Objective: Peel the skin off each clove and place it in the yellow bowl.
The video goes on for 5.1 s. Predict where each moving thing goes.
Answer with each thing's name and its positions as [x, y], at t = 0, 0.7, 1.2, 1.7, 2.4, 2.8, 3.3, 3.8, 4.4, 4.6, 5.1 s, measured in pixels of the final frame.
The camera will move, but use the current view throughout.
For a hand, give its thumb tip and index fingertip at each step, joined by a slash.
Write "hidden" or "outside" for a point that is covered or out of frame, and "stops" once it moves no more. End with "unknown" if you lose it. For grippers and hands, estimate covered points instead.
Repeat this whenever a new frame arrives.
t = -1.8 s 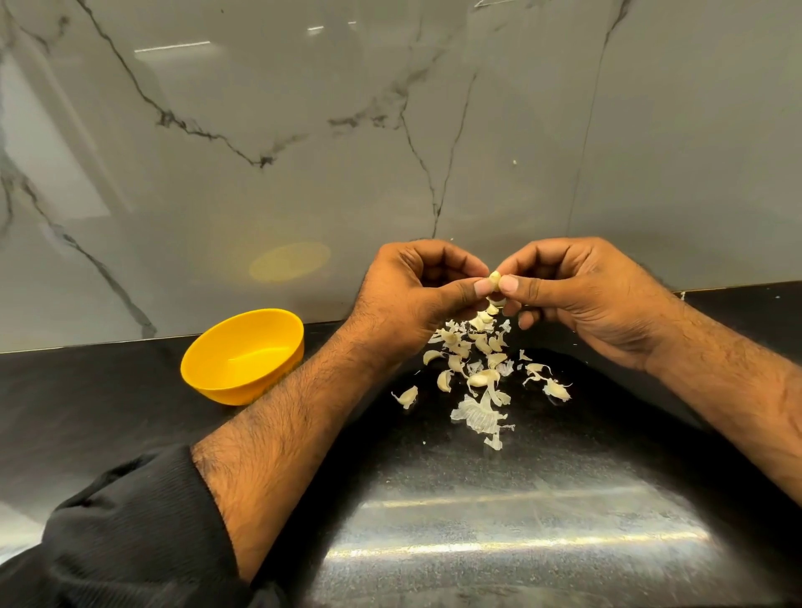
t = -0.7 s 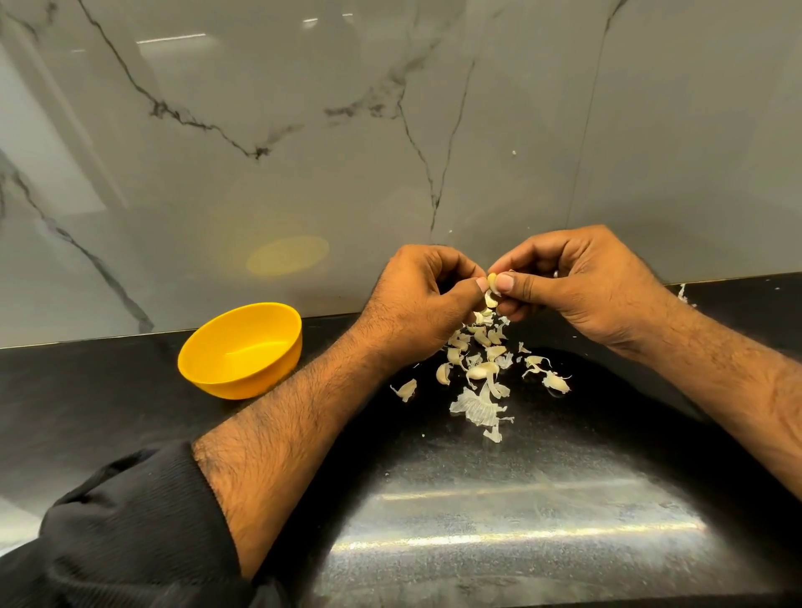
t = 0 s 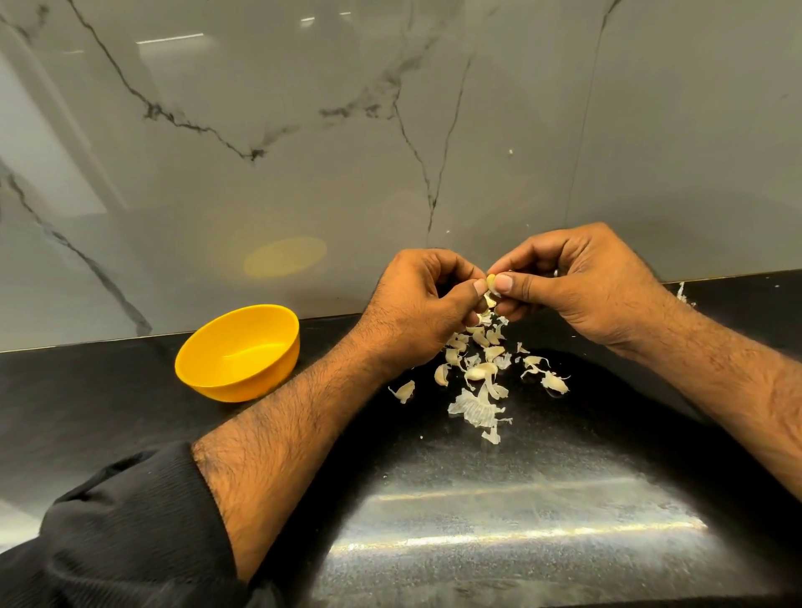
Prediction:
small garlic clove: [491, 282] [493, 275] [488, 279] [488, 282] [489, 279] [480, 271] [483, 276] [488, 288] [494, 285] [500, 280] [482, 256]
left hand: [476, 283]/[478, 291] [478, 277]/[477, 285] [477, 284]/[476, 270] [475, 286]/[475, 276] [480, 295]/[478, 276] [473, 283]/[480, 256] [473, 280]/[473, 268] [484, 281]/[492, 273] [486, 279]/[492, 272] [488, 278]/[495, 270] [465, 266]/[467, 255]
right hand: [503, 285]/[495, 276] [504, 285]/[492, 272] [505, 284]/[509, 258] [491, 279]/[490, 290] [497, 278]/[495, 287] [509, 286]/[503, 277] [493, 280]/[486, 294] [494, 281]/[485, 299] [501, 281]/[498, 299] [508, 281]/[501, 300] [512, 270]/[501, 288]

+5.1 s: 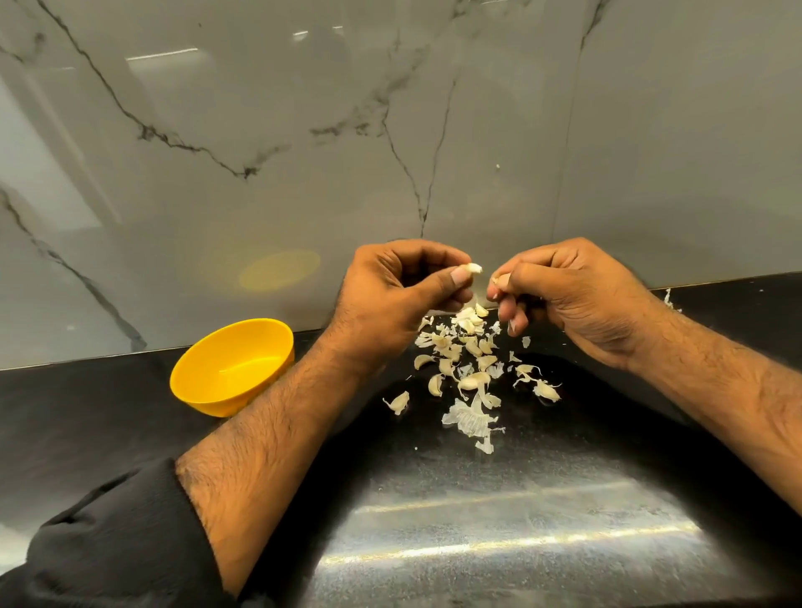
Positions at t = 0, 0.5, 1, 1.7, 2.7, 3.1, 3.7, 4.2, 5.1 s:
small garlic clove: [472, 268] [468, 266] [475, 276] [469, 279] [476, 284] stops
left hand: [456, 278]/[458, 267] [453, 270]/[457, 269] [460, 286]/[463, 269] [454, 285]/[462, 270] [465, 296]/[466, 283] [463, 296]/[466, 279] [466, 301]/[470, 287] stops
right hand: [502, 281]/[492, 299] [496, 293]/[493, 287] [500, 280]/[489, 281] [494, 281]/[487, 284] [488, 288]/[488, 289] [486, 284]/[483, 290] [487, 281]/[483, 293] [480, 291]/[480, 299] [486, 291]/[484, 301]

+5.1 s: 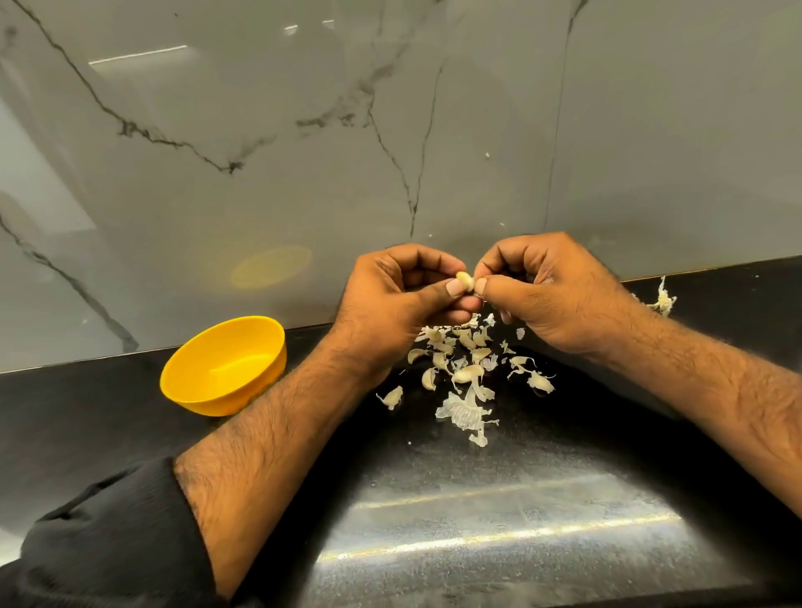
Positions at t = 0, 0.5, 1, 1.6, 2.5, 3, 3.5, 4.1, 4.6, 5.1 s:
right hand: [478, 282]/[476, 293] [481, 278]/[480, 288] [483, 281]/[482, 289] [488, 241]/[480, 275] [482, 277]/[477, 274] [483, 274]/[477, 272] [486, 271]/[479, 276] [479, 270]/[475, 279] [478, 282]/[474, 294] [485, 272]/[481, 286]

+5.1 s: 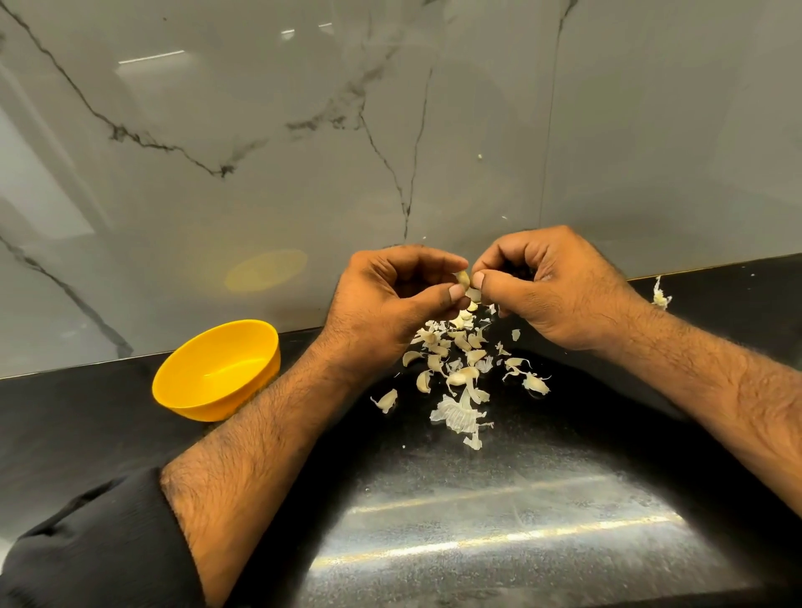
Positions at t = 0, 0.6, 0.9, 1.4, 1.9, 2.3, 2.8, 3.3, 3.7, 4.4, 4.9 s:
small garlic clove: [464, 278] [463, 284] [459, 281] [461, 281] [462, 280] [462, 287] [464, 285] [461, 290] [463, 297] [461, 284] [462, 288]
left hand: [454, 295]/[458, 270] [457, 296]/[456, 280] [456, 294]/[452, 280] [458, 292]/[452, 279] [456, 292]/[452, 278] [455, 299]/[454, 283] [455, 299]/[452, 284] [451, 296]/[453, 284] [453, 301]/[456, 290] [447, 290]/[450, 273] [452, 293]/[454, 283]
right hand: [479, 274]/[475, 288] [473, 274]/[470, 288] [472, 273]/[468, 285] [473, 268]/[469, 281] [476, 267]/[470, 282] [472, 278]/[471, 296] [474, 276]/[475, 291] [471, 282]/[468, 294] [470, 291]/[470, 305] [471, 277]/[469, 290] [465, 283]/[464, 301]

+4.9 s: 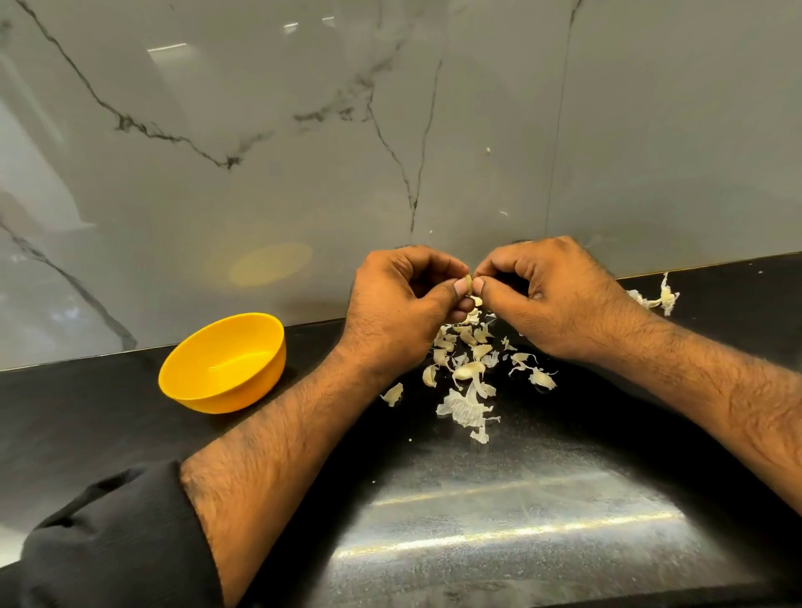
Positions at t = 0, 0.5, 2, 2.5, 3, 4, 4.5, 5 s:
left hand: [459, 287]/[460, 277] [462, 288]/[465, 268] [460, 286]/[452, 270] [453, 285]/[446, 272] [464, 282]/[459, 273] [459, 278]/[459, 274] [460, 289]/[461, 282] [462, 294]/[462, 295]
right hand: [472, 277]/[470, 295] [478, 278]/[481, 297] [481, 274]/[484, 261] [485, 276]/[488, 279] [471, 276]/[466, 282] [481, 271]/[476, 281] [477, 282]/[473, 294] [474, 290]/[481, 304]

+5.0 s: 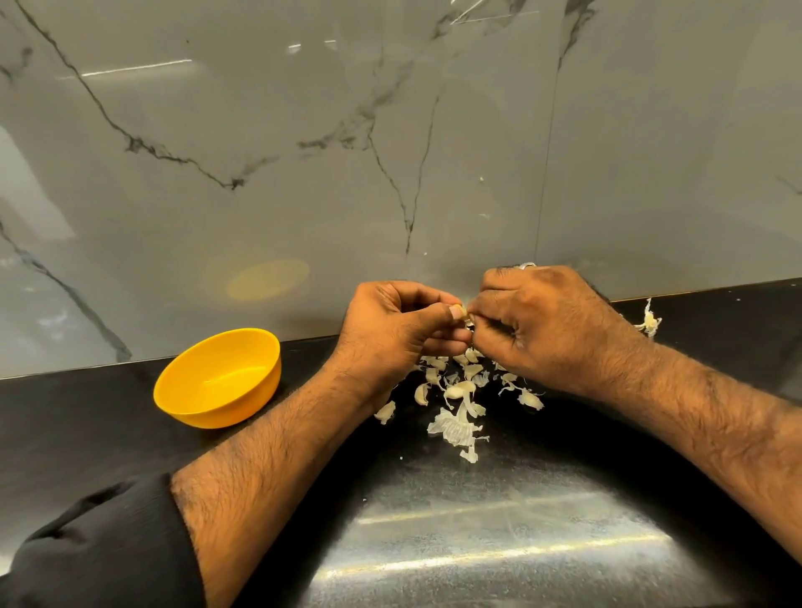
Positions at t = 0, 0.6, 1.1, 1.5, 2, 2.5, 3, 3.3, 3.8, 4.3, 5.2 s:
small garlic clove: [462, 311] [461, 305] [457, 310] [461, 303] [467, 308] [466, 307] [462, 304] [461, 294] [463, 290] [461, 287] [466, 297]
left hand: [455, 315]/[455, 315] [449, 307]/[451, 307] [450, 314]/[452, 319] [450, 307]/[455, 301] [451, 308]/[450, 302] [453, 313]/[455, 313] [454, 316]/[460, 309] [446, 299]/[458, 302] [453, 302]/[454, 298] [452, 303]/[451, 294] [457, 311]/[458, 297]
right hand: [466, 312]/[473, 325] [467, 307]/[469, 316] [465, 319]/[477, 321] [475, 297]/[479, 314] [473, 297]/[463, 300] [473, 289]/[465, 297] [475, 298]/[470, 293] [476, 299]/[468, 286] [474, 294]/[471, 295] [473, 285]/[463, 293] [476, 295]/[466, 309]

